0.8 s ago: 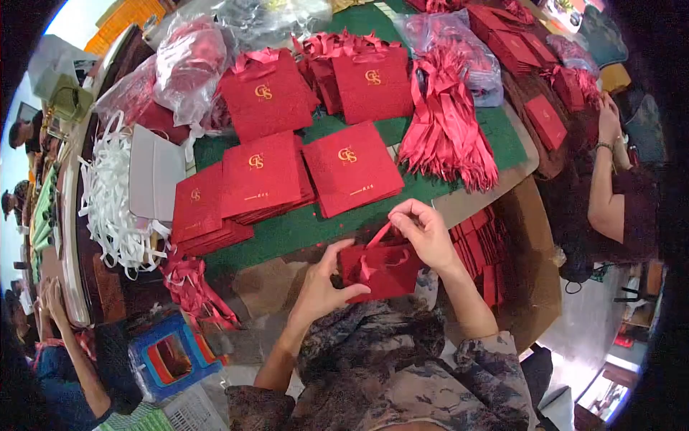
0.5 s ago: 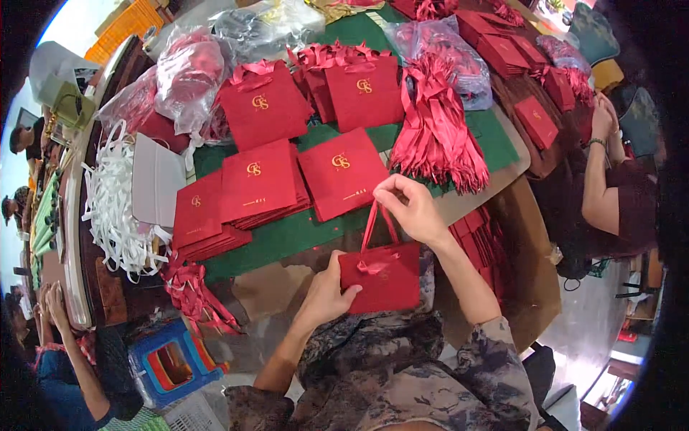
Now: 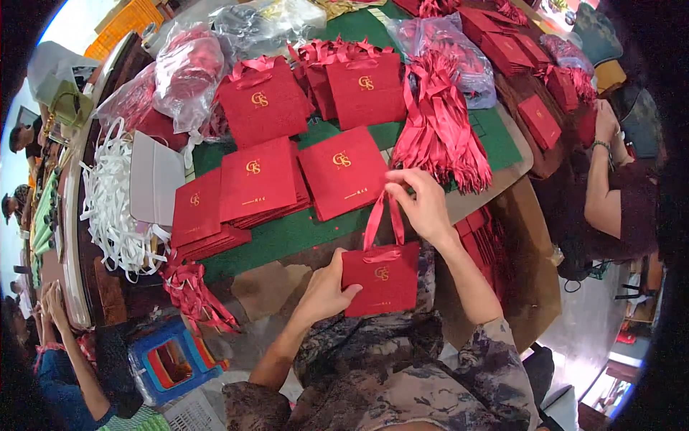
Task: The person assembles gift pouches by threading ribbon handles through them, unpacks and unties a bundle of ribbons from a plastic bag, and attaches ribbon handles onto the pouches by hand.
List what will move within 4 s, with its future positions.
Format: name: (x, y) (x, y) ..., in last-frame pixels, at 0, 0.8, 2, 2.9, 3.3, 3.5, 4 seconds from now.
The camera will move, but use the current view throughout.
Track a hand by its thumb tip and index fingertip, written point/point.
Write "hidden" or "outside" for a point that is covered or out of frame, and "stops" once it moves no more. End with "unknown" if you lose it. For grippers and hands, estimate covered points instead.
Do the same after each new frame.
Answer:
red gift pouch with gold logo: (381, 280) (329, 264) (339, 261) (350, 266) (352, 266) (353, 266) (359, 265)
left hand: (359, 286)/(344, 253) (318, 285)/(305, 261) (363, 297)/(356, 271) (351, 251)/(343, 228) (354, 251)/(349, 235) (357, 251)/(352, 237) (357, 250)/(356, 241)
right hand: (391, 186)/(392, 177) (362, 237)/(362, 227) (415, 185)/(420, 183) (375, 257)/(380, 248) (371, 254)/(373, 245) (370, 250)/(373, 243) (368, 247)/(373, 241)

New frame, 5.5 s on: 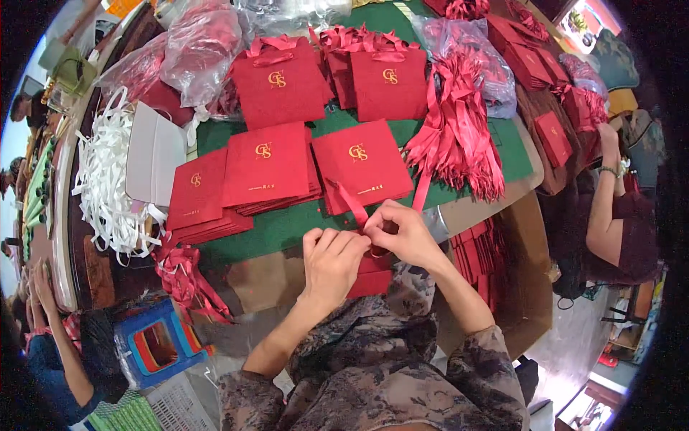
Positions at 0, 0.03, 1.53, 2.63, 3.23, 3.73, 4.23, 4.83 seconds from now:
red gift pouch with gold logo: (364, 264) (363, 264) (357, 266) (348, 267) (350, 266) (355, 263) (352, 265) (354, 272)
red satin ribbon: (418, 205) (418, 205) (397, 270) (362, 288) (355, 293) (353, 295) (357, 290) (361, 287)
left hand: (365, 250)/(367, 246) (365, 250)/(368, 246) (358, 263)/(354, 254) (323, 256)/(318, 242) (323, 255)/(323, 249) (326, 258)/(324, 251) (334, 262)/(331, 254) (341, 267)/(339, 260)
right hand: (373, 229)/(374, 229) (373, 225)/(374, 225) (415, 273)/(421, 266) (352, 257)/(353, 249) (343, 259)/(347, 254) (341, 260)/(343, 253) (351, 254)/(352, 245) (346, 248)/(352, 247)

